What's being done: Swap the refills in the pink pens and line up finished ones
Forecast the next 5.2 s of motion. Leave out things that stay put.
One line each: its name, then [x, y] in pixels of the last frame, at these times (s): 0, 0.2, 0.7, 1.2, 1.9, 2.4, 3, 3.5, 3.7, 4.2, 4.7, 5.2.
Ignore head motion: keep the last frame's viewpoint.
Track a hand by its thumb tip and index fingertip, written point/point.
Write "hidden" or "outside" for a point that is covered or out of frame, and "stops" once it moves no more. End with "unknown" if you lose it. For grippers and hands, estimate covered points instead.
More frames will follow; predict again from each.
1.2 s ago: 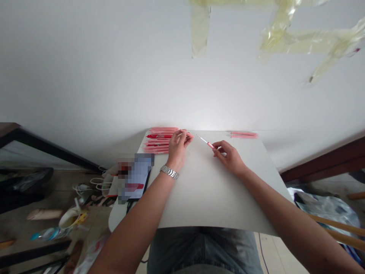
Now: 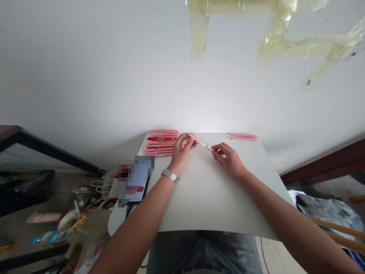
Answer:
pink pen barrel: [194, 139] [200, 141] [200, 142] [201, 143] [201, 143] [201, 142] [202, 142] [199, 141] [200, 142] [200, 141] stops
left hand: [194, 138]/[193, 137] [200, 142]/[199, 141] [199, 142]/[198, 141] [199, 142]/[199, 141] [199, 142]/[200, 139] [199, 141]/[199, 139] [200, 142]/[201, 139] [198, 140]/[198, 137] [198, 140]/[198, 137] [197, 140]/[196, 137] [195, 139]/[194, 137] [194, 138]/[193, 137]

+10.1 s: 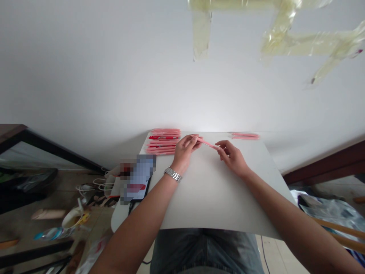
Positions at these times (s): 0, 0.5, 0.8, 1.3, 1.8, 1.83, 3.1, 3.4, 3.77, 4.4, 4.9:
pink pen: [208, 144] [209, 144] [209, 144] [214, 150] [214, 157] [214, 157] [213, 153] [206, 144] [205, 143] [214, 148] [226, 143]
left hand: [197, 137]/[198, 137] [197, 138]/[200, 140] [197, 138]/[200, 139] [202, 142]/[204, 143] [213, 151]/[209, 157] [214, 152]/[211, 157] [215, 154]/[215, 154] [209, 148]/[208, 147] [207, 146]/[207, 145] [206, 145]/[205, 143] [207, 151]/[208, 147]
right hand: [218, 149]/[217, 147] [217, 150]/[216, 150] [217, 149]/[216, 150] [224, 143]/[223, 147] [223, 143]/[224, 151] [223, 143]/[224, 151] [219, 147]/[218, 143] [214, 153]/[214, 154] [213, 153]/[213, 151] [216, 152]/[213, 148] [227, 145]/[224, 144]

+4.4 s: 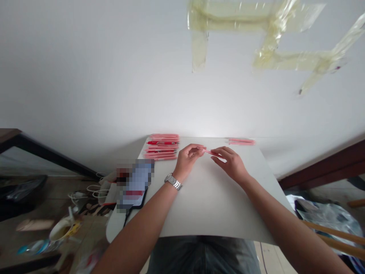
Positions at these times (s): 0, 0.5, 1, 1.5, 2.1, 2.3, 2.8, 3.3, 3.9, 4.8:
pink pen: [212, 153] [223, 148] [239, 145] [239, 147] [239, 146] [239, 145] [240, 144] [238, 144] [242, 145] [242, 145]
left hand: [204, 151]/[204, 148] [205, 156]/[206, 152] [202, 156]/[204, 155] [202, 157]/[204, 155] [202, 157]/[204, 155] [201, 156]/[205, 156] [201, 156]/[204, 156] [201, 156]/[204, 156] [201, 155]/[203, 155] [175, 146]/[178, 143]
right hand: [214, 157]/[211, 153] [224, 150]/[221, 149] [242, 146]/[239, 146] [241, 147]/[239, 146] [243, 147]/[240, 145] [243, 146]/[240, 145] [244, 145]/[241, 144] [238, 144]/[239, 145] [218, 153]/[226, 158] [219, 152]/[227, 158]

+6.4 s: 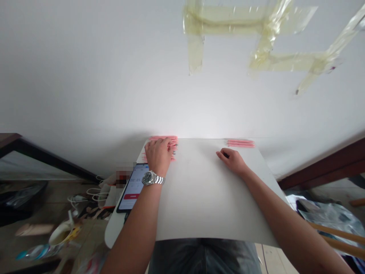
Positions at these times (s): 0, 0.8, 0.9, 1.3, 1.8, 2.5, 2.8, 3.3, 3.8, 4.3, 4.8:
pink pen: [170, 146] [201, 151] [202, 151] [210, 149] [212, 151] [215, 152] [211, 154] stops
left hand: [170, 146]/[173, 145] [194, 144]/[193, 143] [195, 145]/[192, 144] [198, 148]/[196, 147] [204, 156]/[206, 156] [202, 151]/[203, 149] [202, 151]/[202, 148] [200, 150]/[198, 148] [199, 150]/[199, 147] [200, 151]/[201, 147] [197, 148]/[198, 146]
right hand: [218, 153]/[225, 159] [210, 158]/[208, 158] [208, 160]/[207, 159] [217, 151]/[214, 149] [218, 152]/[216, 153] [216, 153]/[214, 155] [213, 157]/[213, 159] [213, 157]/[210, 154] [215, 157]/[212, 157] stops

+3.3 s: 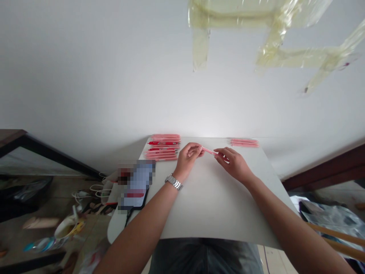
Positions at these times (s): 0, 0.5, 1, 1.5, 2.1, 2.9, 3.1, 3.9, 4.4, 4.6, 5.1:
left hand: [203, 149]/[201, 148] [202, 150]/[202, 146] [203, 150]/[204, 146] [200, 147]/[201, 145] [199, 146]/[200, 146] [204, 152]/[202, 150] [208, 157]/[208, 155] [216, 163]/[214, 163] [204, 150]/[207, 147] stops
right hand: [217, 157]/[213, 153] [218, 156]/[215, 156] [217, 158]/[213, 158] [218, 157]/[214, 157] [218, 157]/[214, 157] [223, 151]/[220, 150] [225, 150]/[222, 151] [218, 154]/[215, 156] [215, 158]/[215, 159] [214, 159]/[214, 160] [214, 159]/[212, 158]

